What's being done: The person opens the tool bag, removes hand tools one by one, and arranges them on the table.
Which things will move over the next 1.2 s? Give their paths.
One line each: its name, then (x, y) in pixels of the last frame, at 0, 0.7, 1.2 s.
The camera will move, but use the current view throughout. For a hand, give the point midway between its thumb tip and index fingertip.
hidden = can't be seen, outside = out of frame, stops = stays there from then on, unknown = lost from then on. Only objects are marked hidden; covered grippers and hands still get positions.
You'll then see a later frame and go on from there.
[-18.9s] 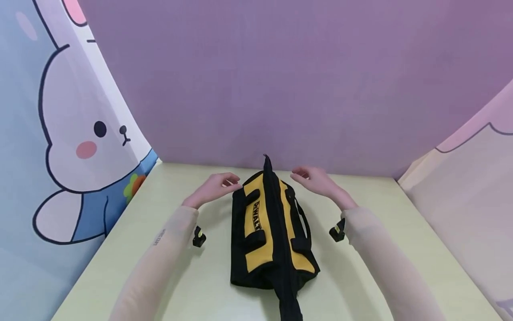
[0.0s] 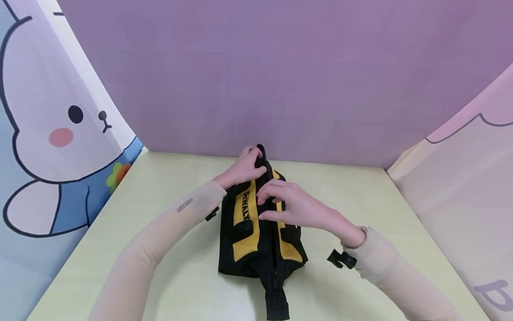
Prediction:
left hand: (262, 162) (256, 163) (250, 166)
right hand: (259, 213) (251, 210) (246, 208)

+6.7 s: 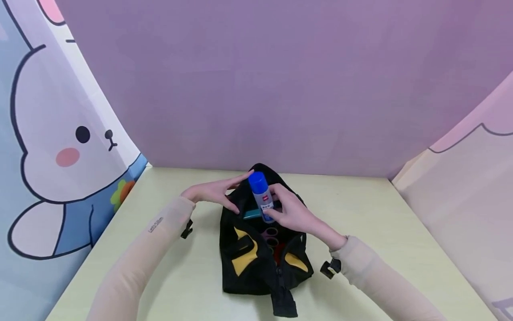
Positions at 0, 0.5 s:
glue bottle with blue cap: (262, 196) (268, 187)
right hand: (262, 202) (267, 192)

